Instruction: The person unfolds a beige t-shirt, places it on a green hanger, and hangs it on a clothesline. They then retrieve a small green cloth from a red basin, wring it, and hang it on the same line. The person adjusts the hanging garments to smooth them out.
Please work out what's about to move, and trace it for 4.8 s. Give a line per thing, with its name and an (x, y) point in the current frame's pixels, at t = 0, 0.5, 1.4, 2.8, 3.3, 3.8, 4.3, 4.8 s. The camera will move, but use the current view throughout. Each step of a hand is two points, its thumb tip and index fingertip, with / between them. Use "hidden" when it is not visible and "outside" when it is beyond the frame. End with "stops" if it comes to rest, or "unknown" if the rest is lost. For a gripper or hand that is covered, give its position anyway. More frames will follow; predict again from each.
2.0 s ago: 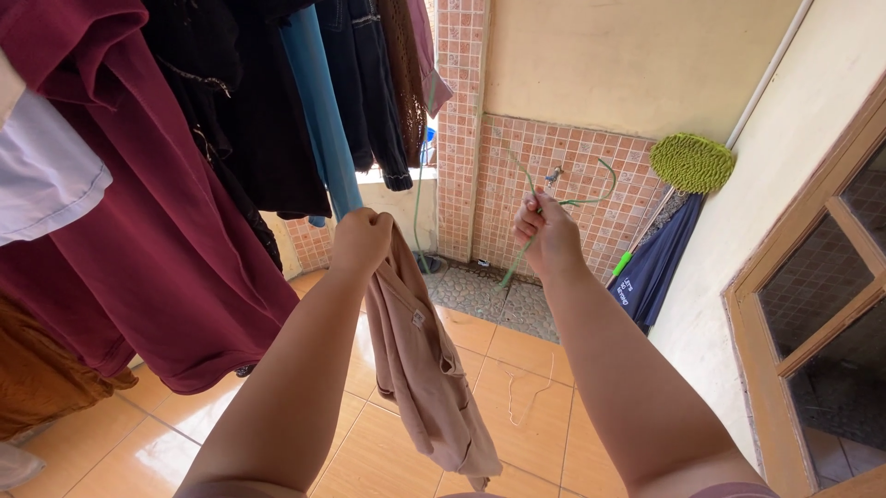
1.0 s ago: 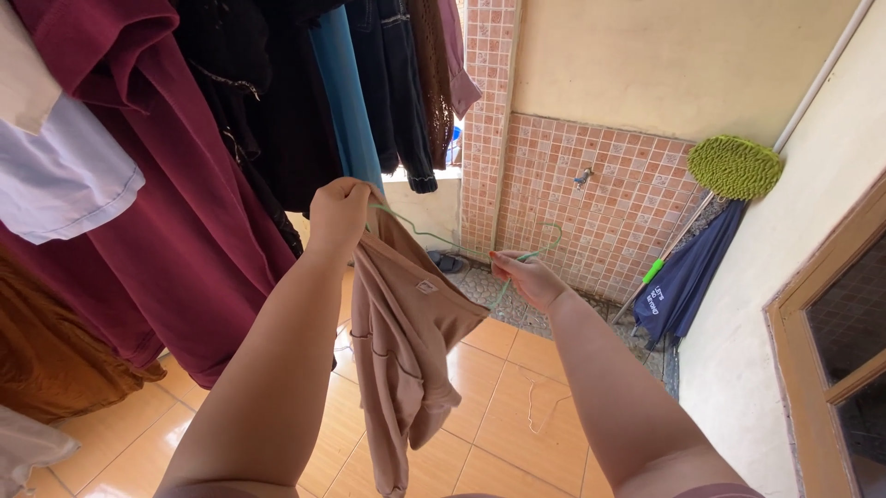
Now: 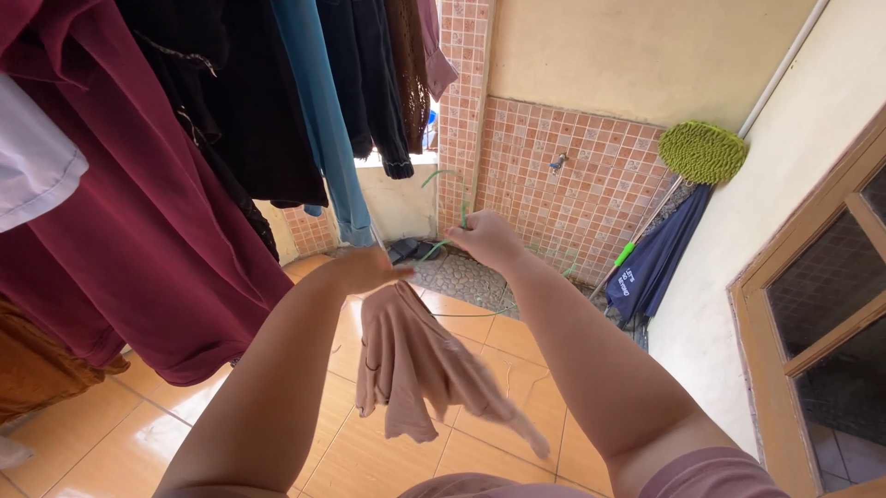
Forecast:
beige long-sleeved shirt: (418, 357) (381, 346) (396, 330) (399, 320) (401, 323) (406, 328) (404, 328) (397, 333)
green wire hanger: (457, 270) (478, 232) (487, 154) (414, 210) (408, 199) (403, 215) (403, 216) (381, 209)
left hand: (413, 270)/(380, 293) (400, 222)/(379, 243) (375, 184)/(360, 210) (331, 228)/(310, 246) (322, 223)/(302, 245) (324, 236)/(309, 246) (318, 235)/(320, 239) (292, 228)/(293, 237)
right hand: (455, 234)/(469, 252) (457, 216)/(489, 188) (405, 324)/(405, 312) (488, 230)/(486, 211) (487, 221)/(501, 209) (480, 232)/(479, 227) (477, 224)/(475, 230) (475, 223)/(467, 220)

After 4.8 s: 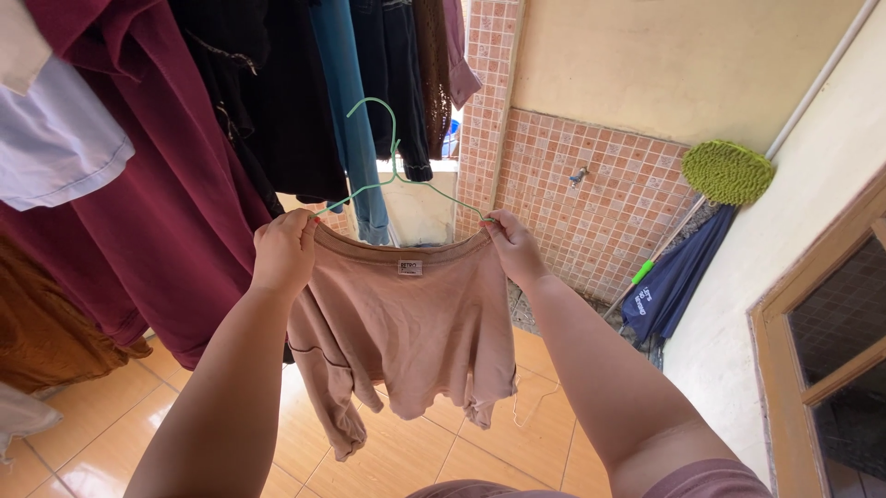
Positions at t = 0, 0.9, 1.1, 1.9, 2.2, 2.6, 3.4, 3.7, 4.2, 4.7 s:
beige long-sleeved shirt: (407, 325) (242, 400) (165, 470) outside outside outside outside outside outside outside
green wire hanger: (399, 205) (162, 278) (39, 334) outside outside outside outside outside outside outside
left hand: (314, 219)/(314, 227) (24, 357)/(31, 360) outside outside outside outside outside outside unknown
right hand: (488, 224)/(481, 221) (299, 247)/(286, 251) (213, 278)/(202, 282) (15, 373)/(3, 383) (15, 351)/(1, 362) (10, 310)/outside outside outside outside outside

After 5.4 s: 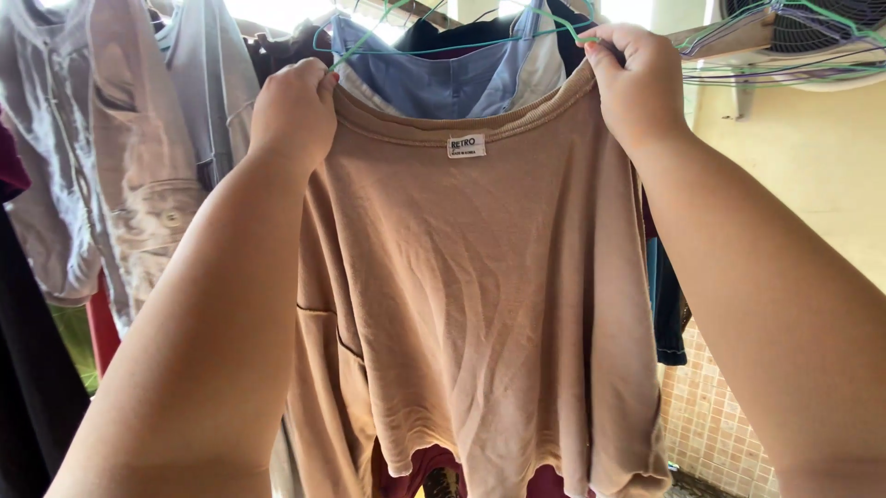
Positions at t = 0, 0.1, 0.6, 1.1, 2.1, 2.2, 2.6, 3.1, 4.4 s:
beige long-sleeved shirt: (473, 297) (482, 286) (476, 223) (434, 202) (439, 215) (443, 217) (469, 377) (484, 364) (465, 459)
green wire hanger: (454, 30) (466, 16) outside outside hidden hidden hidden hidden hidden
left hand: (329, 73)/(317, 101) (338, 57)/(325, 89) (363, 53)/(330, 8) (358, 80)/(322, 33) (421, 212)/(386, 165) (430, 236)/(393, 192) (409, 264)/(369, 238) (472, 283)/(413, 252) (404, 356)/(404, 373)
right hand: (591, 42)/(577, 36) (600, 26)/(588, 21) outside outside/(578, 7) (497, 192)/(515, 132) (505, 217)/(522, 163) (492, 307)/(497, 285) (486, 297)/(501, 254) (487, 391)/(495, 328)

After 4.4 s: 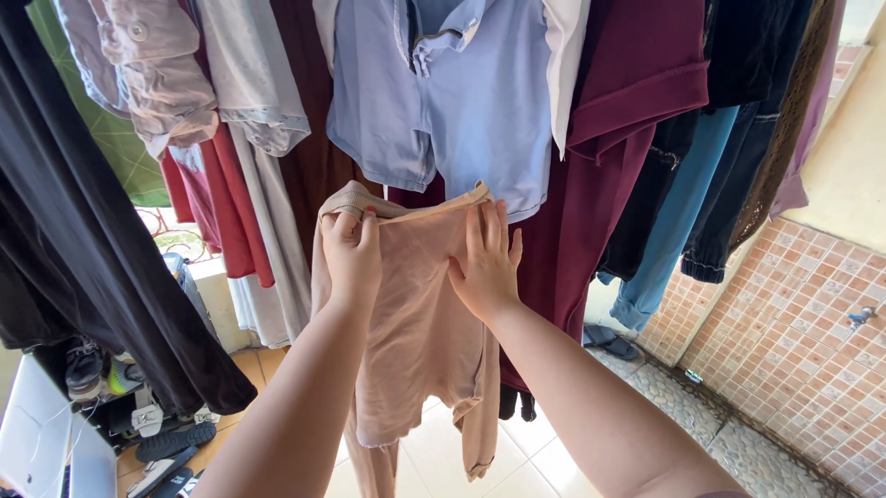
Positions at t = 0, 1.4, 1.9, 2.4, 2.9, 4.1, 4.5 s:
beige long-sleeved shirt: (413, 311) (393, 119) (345, 112) (352, 196) (405, 350) (483, 452) (483, 429)
green wire hanger: hidden outside outside outside (475, 146) (540, 328) (534, 298)
left hand: (370, 213)/(369, 229) outside outside outside (354, 196)/(355, 217) (418, 320)/(419, 319) (417, 315)/(417, 316)
right hand: (453, 262)/(471, 203) outside outside outside (633, 160)/(605, 162) (637, 361)/(611, 394) (624, 338)/(622, 369)

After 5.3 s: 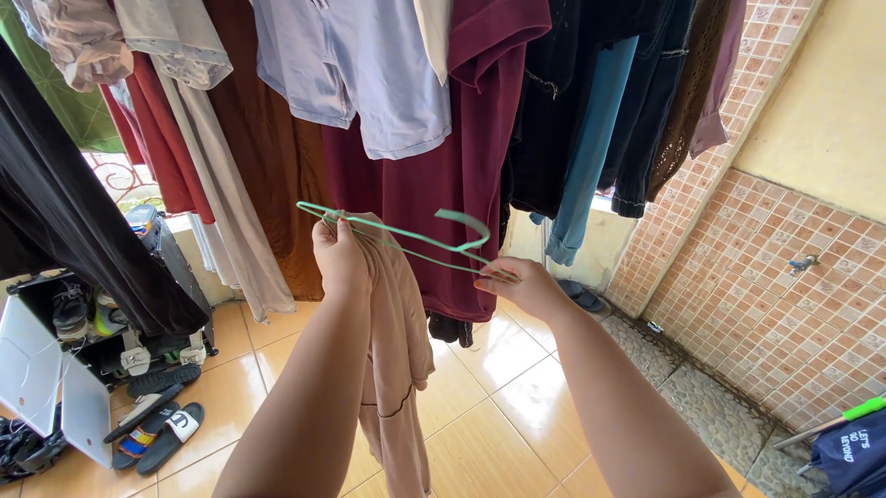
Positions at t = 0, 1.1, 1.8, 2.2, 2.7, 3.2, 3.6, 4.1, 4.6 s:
beige long-sleeved shirt: (393, 346) (437, 363) (463, 384) (462, 382) (451, 362) (420, 371) (427, 361) (434, 379) (452, 382)
green wire hanger: (422, 243) (457, 258) (477, 271) (493, 275) (489, 286) (503, 223) (452, 261) (453, 286) (457, 302)
left hand: (340, 224)/(342, 223) (427, 257)/(427, 241) (442, 294)/(454, 280) (437, 316)/(440, 309) (412, 261)/(407, 262) (430, 243)/(429, 238) (396, 223)/(398, 223) (363, 248)/(363, 256) (400, 286)/(392, 280)
right hand: (475, 284)/(479, 273) (426, 288)/(440, 268) (459, 261)/(466, 279) (468, 266)/(472, 275) (489, 265)/(476, 267) (547, 224)/(530, 255) (492, 261)/(496, 298) (463, 276)/(491, 305) (431, 287)/(460, 306)

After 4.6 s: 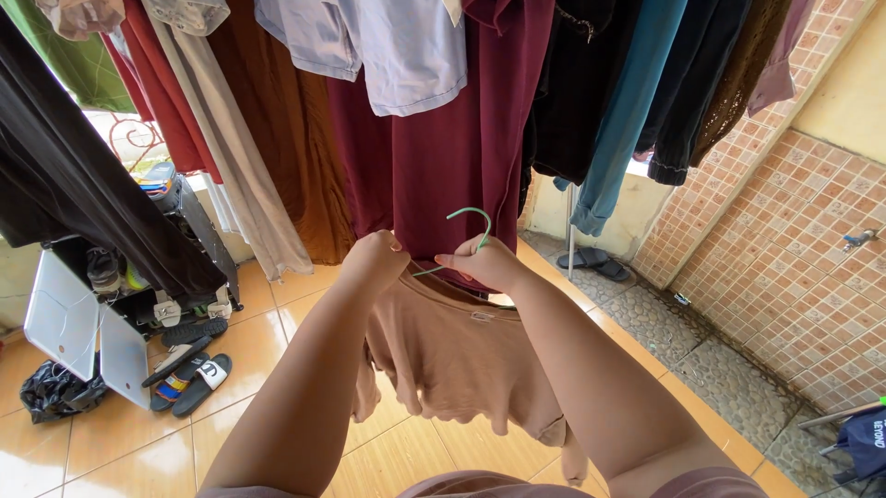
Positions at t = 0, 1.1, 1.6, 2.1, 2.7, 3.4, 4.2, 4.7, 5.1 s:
beige long-sleeved shirt: (457, 357) (366, 339) (396, 346) (393, 348) (382, 326) (406, 332) (390, 318) (404, 336) (403, 328)
green wire hanger: (464, 277) (462, 207) (440, 196) (404, 213) (388, 246) (388, 224) (388, 223) (402, 235) (392, 226)
left hand: (405, 257)/(398, 250) (389, 219)/(383, 225) (368, 207)/(361, 225) (337, 216)/(312, 245) (317, 249)/(303, 263) (320, 238)/(302, 256) (329, 239)/(309, 253) (333, 252)/(321, 252) (319, 236)/(315, 245)
right hand: (437, 259)/(467, 281) (402, 293)/(401, 246) (400, 303)/(409, 258) (459, 337)/(460, 325) (470, 277)/(474, 267) (463, 237)/(471, 200) (454, 227)/(458, 231) (449, 225)/(458, 241) (468, 220)/(470, 227)

